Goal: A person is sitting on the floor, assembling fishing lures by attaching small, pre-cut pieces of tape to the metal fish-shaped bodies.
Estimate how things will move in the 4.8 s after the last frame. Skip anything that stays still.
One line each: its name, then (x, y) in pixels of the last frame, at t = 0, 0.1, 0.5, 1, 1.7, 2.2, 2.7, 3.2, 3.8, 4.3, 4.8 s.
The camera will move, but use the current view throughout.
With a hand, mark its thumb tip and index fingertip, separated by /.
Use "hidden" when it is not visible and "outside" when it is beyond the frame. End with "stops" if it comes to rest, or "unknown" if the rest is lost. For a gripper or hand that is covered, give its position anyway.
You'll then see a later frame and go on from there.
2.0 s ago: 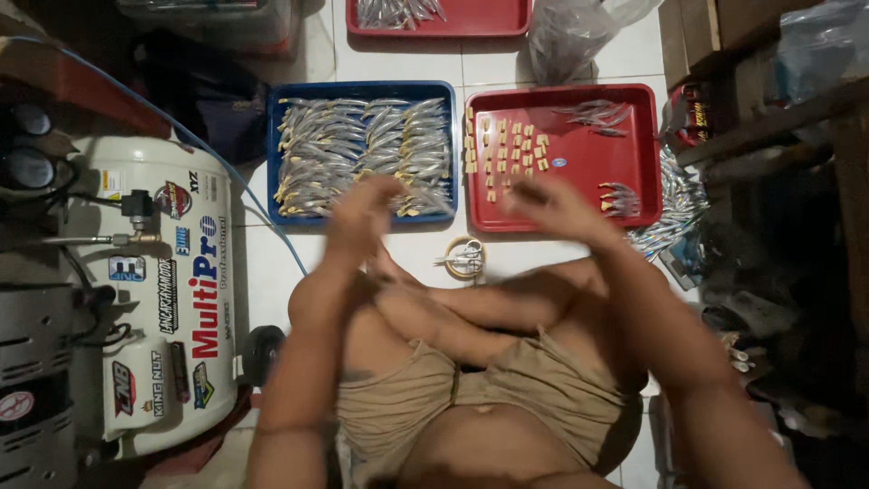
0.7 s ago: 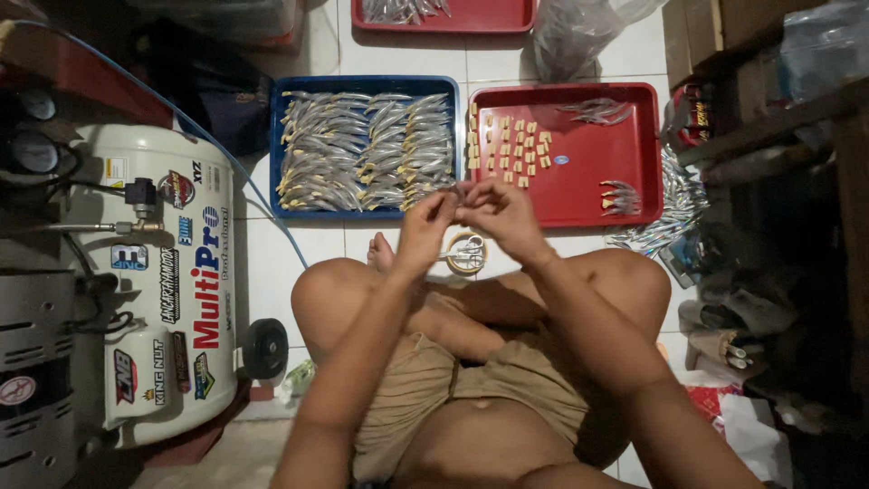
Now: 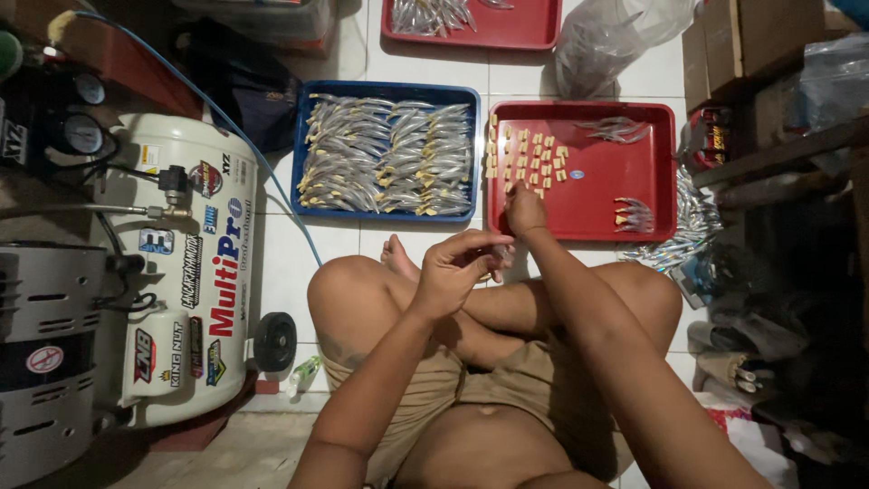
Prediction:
silver fish-shaped lure body: (500, 253) (502, 255) (506, 254) (519, 279) (534, 285) (535, 282) (518, 273) (521, 277) (525, 301) stops
small piece of yellow masking tape: (509, 198) (509, 200) (515, 196) (538, 216) (566, 213) (566, 206) (578, 252) (600, 239) (556, 271) (548, 280) (548, 278)
left hand: (504, 265)/(507, 245) (505, 267)/(509, 249) (509, 273)/(510, 247) (516, 280)/(521, 268) (528, 286)/(537, 277) (532, 285)/(540, 275) (513, 278)/(515, 266) (516, 282)/(523, 272) (520, 293)/(534, 297) stops
right hand: (505, 204)/(511, 198) (505, 202)/(509, 197) (512, 208)/(509, 189) (537, 244)/(537, 235) (549, 260)/(547, 262) (556, 251)/(545, 258) (575, 259)/(586, 244) (597, 258)/(613, 238) (553, 278)/(552, 270) (547, 286)/(544, 283) (553, 278)/(560, 251)

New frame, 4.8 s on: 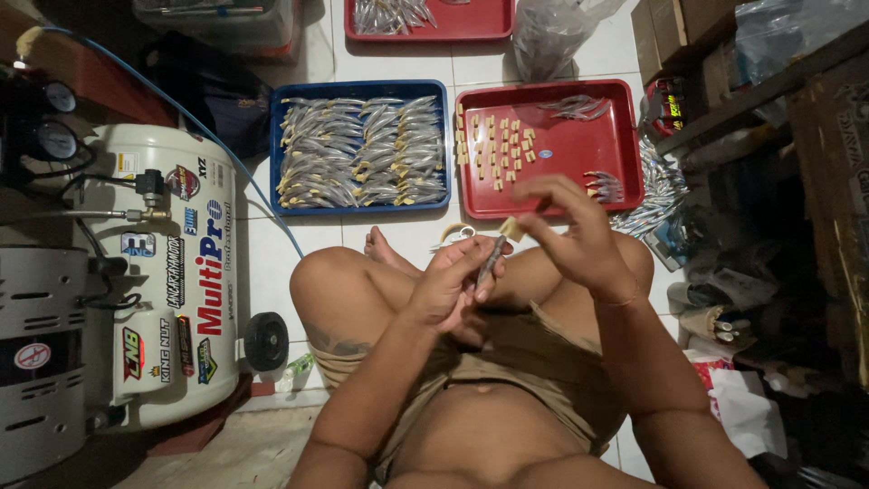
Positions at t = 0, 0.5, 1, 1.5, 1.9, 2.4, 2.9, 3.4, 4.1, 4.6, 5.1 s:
silver fish-shaped lure body: (490, 261) (489, 263) (479, 237) (478, 238) (473, 239) (478, 239) (485, 244) (487, 237) (486, 237) (491, 237) (495, 241)
small piece of yellow masking tape: (511, 230) (505, 232) (495, 214) (495, 214) (496, 214) (499, 215) (507, 223) (505, 218) (502, 217) (506, 215) (513, 219)
left hand: (490, 250)/(502, 256) (491, 250)/(502, 253) (484, 242)/(488, 232) (490, 243)/(491, 233) (495, 246)/(489, 236) (499, 247)/(491, 232) (505, 255)/(502, 246) (492, 244)/(494, 235) (501, 245)/(495, 233) (501, 249)/(495, 237) (507, 249)/(503, 238)
right hand: (513, 227)/(517, 201) (505, 239)/(512, 232) (505, 232)/(508, 233) (510, 235)/(510, 240) (514, 227)/(511, 233) (508, 220)/(535, 197) (511, 228)/(530, 202) (494, 238)/(537, 200) (507, 230)/(539, 205) (509, 227)/(533, 196) (521, 208)/(535, 182)

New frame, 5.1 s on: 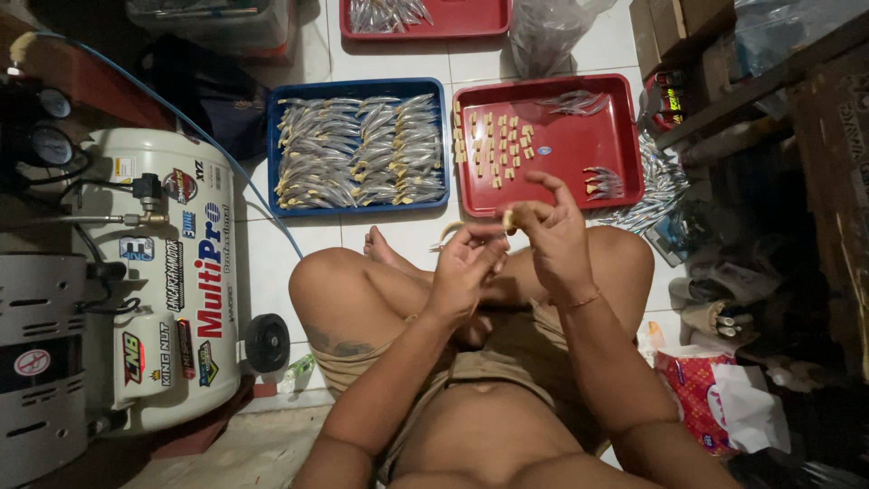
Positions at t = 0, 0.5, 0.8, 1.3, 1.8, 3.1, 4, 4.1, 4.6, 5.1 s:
silver fish-shaped lure body: (492, 242) (491, 262) (487, 261) (487, 262) (484, 244) (290, 155) hidden hidden hidden hidden
silver fish-shaped lure body: hidden hidden hidden hidden hidden (577, 106) (473, 159) (462, 188) (495, 249) (496, 247)
small piece of yellow masking tape: (509, 219) (502, 230) (506, 227) (508, 227) (486, 219) (276, 148) hidden hidden hidden hidden
left hand: (504, 249)/(500, 238) (492, 245)/(503, 251) (488, 245)/(504, 250) (490, 246)/(508, 253) (474, 231)/(488, 230) (274, 144)/(276, 144) (438, 175)/(448, 178) (457, 190)/(471, 191) (491, 252)/(499, 247) (491, 247)/(502, 244)
right hand: (517, 209)/(531, 181) (504, 235)/(536, 188) (516, 220)/(523, 180) (511, 231)/(519, 187) (488, 257)/(495, 235) (560, 139)/(565, 108) (483, 176)/(485, 152) (467, 210)/(467, 182) (503, 235)/(512, 230) (500, 222)/(507, 219)

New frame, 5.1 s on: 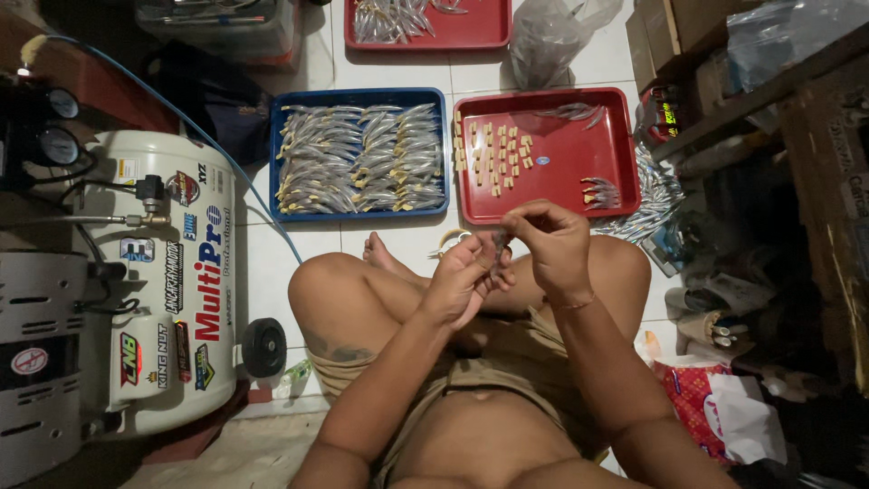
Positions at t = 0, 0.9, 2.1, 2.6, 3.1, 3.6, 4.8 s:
silver fish-shaped lure body: (497, 250) (444, 227) (497, 279) (497, 280) (495, 281) (480, 248) (477, 247)
small piece of yellow masking tape: (496, 190) (501, 179) (511, 239) (507, 243) (510, 249) (495, 226) (499, 224)
left hand: (493, 249)/(503, 247) (445, 226)/(453, 222) (494, 271)/(514, 273) (495, 269)/(513, 272) (493, 269)/(506, 272) (485, 251)/(490, 243) (494, 252)/(494, 245)
right hand: (502, 224)/(509, 222) (493, 184)/(499, 174) (507, 252)/(509, 243) (502, 251)/(502, 243) (506, 255)/(510, 246) (514, 249)/(530, 231) (534, 231)/(566, 211)

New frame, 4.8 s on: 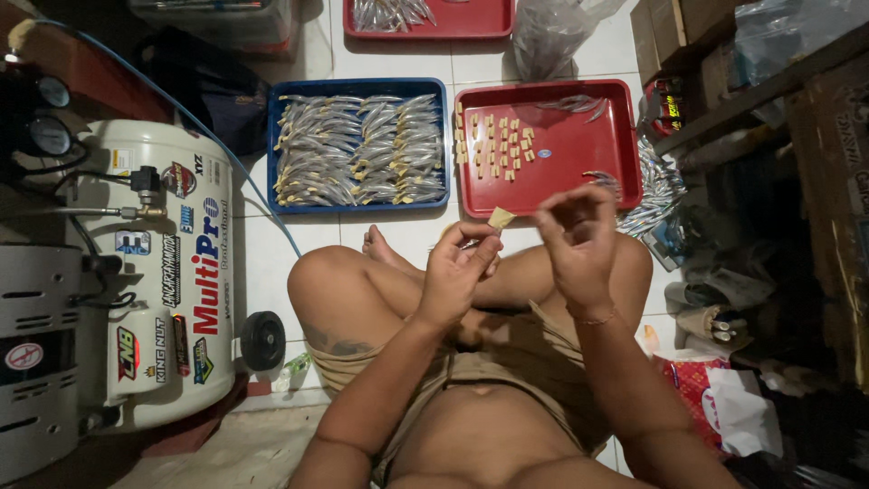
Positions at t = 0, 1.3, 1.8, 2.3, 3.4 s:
right hand: (536, 224)/(568, 205) (505, 235)/(533, 209) (520, 223)/(542, 202) (508, 233)/(533, 218) (507, 228)/(538, 208)

